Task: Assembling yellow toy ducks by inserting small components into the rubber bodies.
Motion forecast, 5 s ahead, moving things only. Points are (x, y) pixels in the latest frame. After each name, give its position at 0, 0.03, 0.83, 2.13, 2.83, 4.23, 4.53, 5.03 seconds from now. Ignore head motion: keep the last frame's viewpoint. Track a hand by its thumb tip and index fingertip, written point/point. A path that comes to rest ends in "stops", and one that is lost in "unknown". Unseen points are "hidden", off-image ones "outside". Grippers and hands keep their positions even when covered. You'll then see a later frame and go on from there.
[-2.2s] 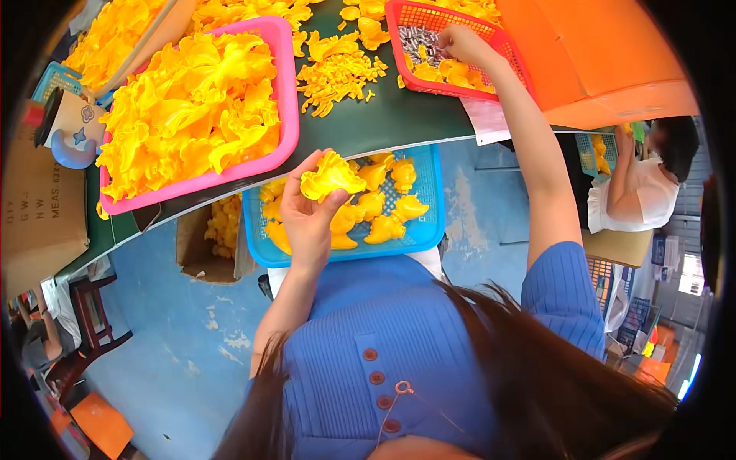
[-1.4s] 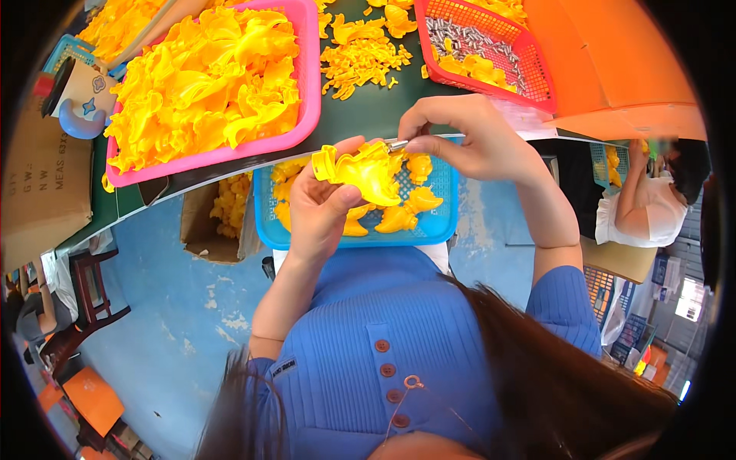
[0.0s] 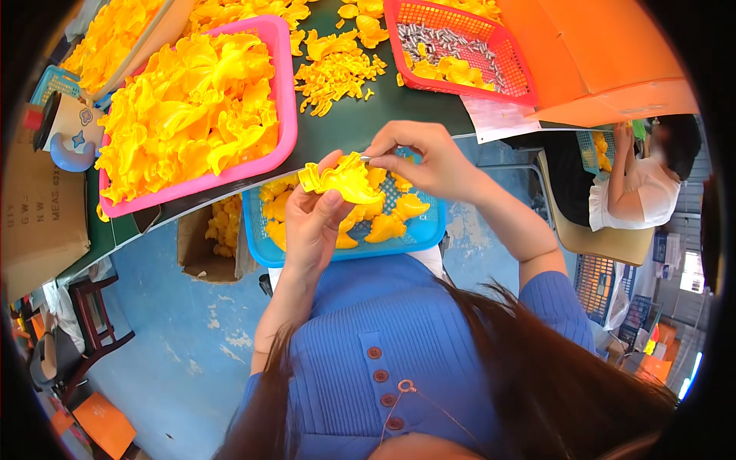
round yellow plastic insert: hidden hidden hidden (376, 117) (341, 160) (358, 160) (363, 163) (354, 160)
left hand: (335, 192)/(333, 155) (333, 191)/(332, 156) (326, 195)/(327, 164) (335, 195)/(327, 150) (328, 185)/(336, 165) (330, 181)/(341, 162) (345, 189)/(347, 164) (350, 186)/(351, 165)
right hand: (380, 163)/(375, 154) (381, 161)/(374, 151) (464, 65)/(470, 67) (374, 115)/(369, 100) (345, 148)/(341, 145) (347, 157)/(348, 154) (354, 160)/(357, 158) (354, 148)/(359, 144)

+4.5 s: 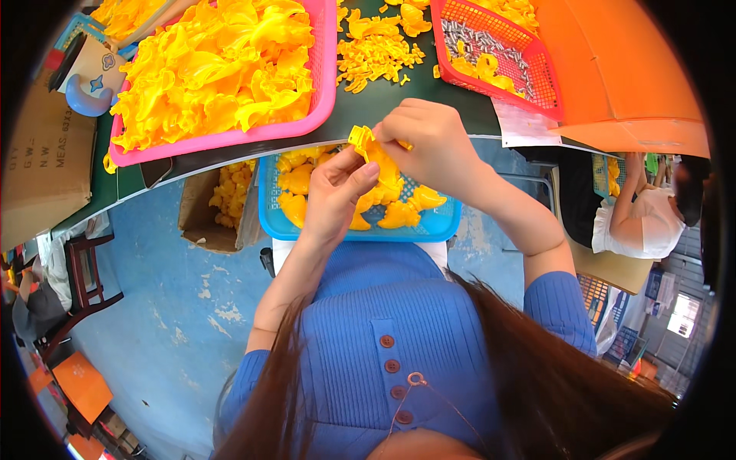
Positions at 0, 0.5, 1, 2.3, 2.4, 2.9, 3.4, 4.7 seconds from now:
yellow duck body half: (376, 158) (382, 149) (377, 147) (377, 145) (378, 146) (373, 145) (361, 156) (383, 157)
silver metal pin: hidden hidden hidden hidden hidden hidden (391, 171) (407, 179)
round yellow plastic insert: (397, 144) (388, 139) (383, 137) (382, 135) (383, 138) (377, 137) (365, 148) hidden
left hand: (374, 166)/(378, 143) (380, 164)/(382, 144) (379, 162)/(380, 137) (367, 158)/(374, 134) (370, 164)/(375, 138) (354, 157)/(364, 138) (334, 161)/(358, 142) (353, 140)/(385, 139)
right hand: (387, 139)/(391, 137) (390, 127)/(395, 124) (389, 129)/(389, 125) (415, 153)/(414, 141) (417, 155)/(415, 146) (410, 162)/(407, 154) (319, 55)/(312, 35) (421, 184)/(404, 154)

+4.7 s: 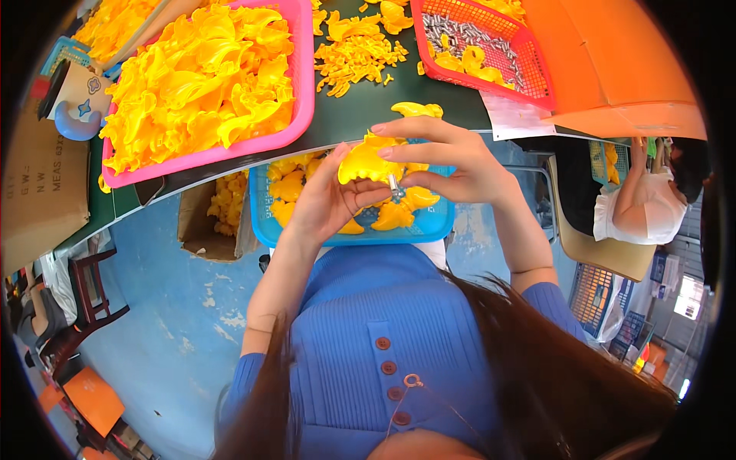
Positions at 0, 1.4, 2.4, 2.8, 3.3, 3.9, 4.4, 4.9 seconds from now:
yellow duck body half: (368, 162) (359, 145) (350, 152) (353, 154) (354, 158) (358, 158) (360, 167) (357, 160)
silver metal pin: (393, 183) (369, 173) (346, 180) (365, 182) (362, 186) (365, 184) (366, 192) (357, 180)
yellow duck body half: (417, 110) (417, 110) (410, 114) (367, 144) (359, 149) (364, 147) (365, 157) (362, 151)
left hand: (337, 147)/(371, 143) (361, 168)/(361, 123) (351, 178)/(350, 126) (350, 178)/(364, 148) (350, 183)/(361, 146) (352, 178)/(369, 146) (354, 186)/(372, 162) (354, 175)/(364, 143)
right hand: (407, 188)/(386, 159) (390, 176)/(379, 148) (418, 135)/(410, 104) (386, 189)/(377, 130) (378, 188)/(368, 134) (383, 186)/(371, 136) (382, 193)/(367, 145) (369, 187)/(362, 130)

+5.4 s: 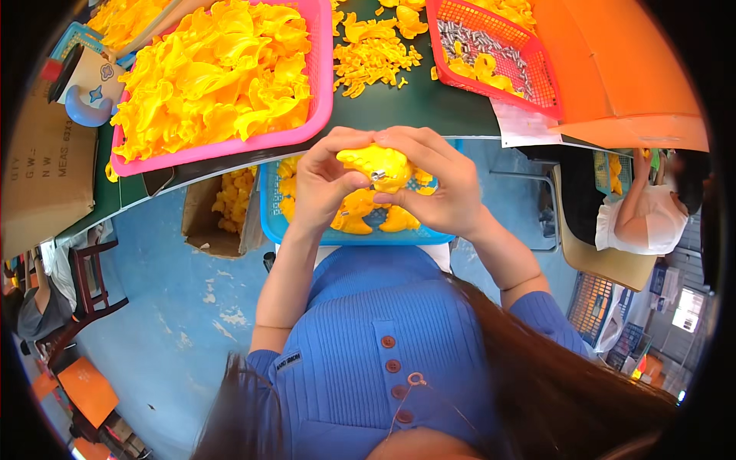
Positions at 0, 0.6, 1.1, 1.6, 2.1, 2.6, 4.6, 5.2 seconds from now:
yellow duck body half: (375, 170) (369, 179) (368, 181) (371, 147) (384, 159) (376, 152) (392, 189) (379, 196)
silver metal pin: (378, 175) (331, 174) (325, 176) (349, 115) (371, 125) (352, 121) (384, 176) (336, 192)
yellow duck body half: (378, 158) (375, 165) (374, 167) (378, 140) (390, 153) (383, 147) (400, 183) (383, 186)
left hand: (364, 183)/(359, 131) (340, 197)/(344, 154) (365, 209)/(353, 149) (390, 179)/(343, 123) (399, 191)/(360, 131) (395, 183)/(349, 127) (386, 214)/(372, 183) (376, 225)/(361, 167)
right hand: (384, 197)/(382, 141) (383, 212)/(386, 148) (388, 209)/(392, 156) (391, 179)/(401, 137) (400, 188)/(402, 138) (391, 188)/(395, 131) (398, 206)/(388, 168) (395, 227)/(400, 179)

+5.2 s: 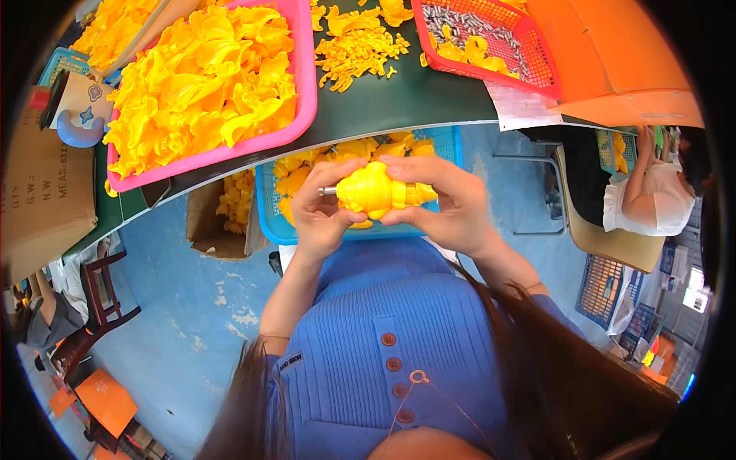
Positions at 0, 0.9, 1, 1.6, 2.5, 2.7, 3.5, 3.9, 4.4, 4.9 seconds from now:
yellow duck body half: (371, 192) (372, 178) (371, 177) (383, 182) (383, 182) (383, 182) (383, 182) (383, 182) (383, 182) hidden
yellow duck body half: hidden hidden hidden outside (331, 156) (333, 156) (341, 156) (346, 157) (345, 156) (340, 156)
small yellow plastic peg: hidden hidden hidden hidden hidden (375, 72) (376, 88) (353, 133) (350, 134) hidden
left hand: (371, 222)/(352, 163) (384, 214)/(394, 186) (385, 214)/(395, 187) (343, 196)/(350, 160) (323, 172)/(320, 130) unknown
right hand: (390, 222)/(391, 173) outside outside outside (378, 71)/(387, 66) (378, 72)/(387, 65) (380, 98)/(379, 89) (365, 140)/(357, 127) (366, 138)/(356, 129) (386, 143)/(352, 135)

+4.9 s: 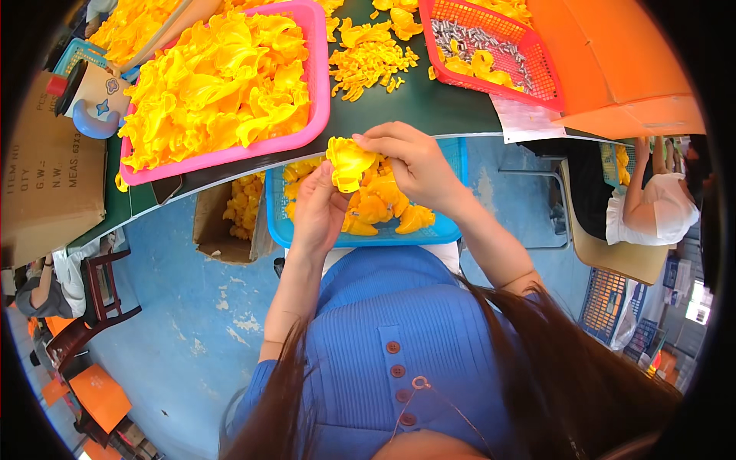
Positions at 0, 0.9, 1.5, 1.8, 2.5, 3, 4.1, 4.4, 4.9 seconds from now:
yellow duck body half: (350, 162) (401, 136) (364, 145) (356, 151) (361, 162) (367, 167) (364, 164) (354, 160) (360, 165)
left hand: (323, 167)/(345, 155) (372, 142)/(371, 110) (374, 167)/(348, 122) (360, 172)/(344, 129) (356, 177)/(356, 134) (362, 183)/(360, 140) (359, 175)/(364, 140) (348, 171)/(354, 140) (354, 175)/(360, 143)
right hand: (395, 152)/(362, 142) (417, 148)/(415, 113) (457, 29)/(463, 28) (462, 29)/(469, 27) (405, 153)/(399, 135) (413, 146)/(404, 141) (400, 151)/(397, 151) (468, 50)/(467, 49) (495, 48)/(493, 42)

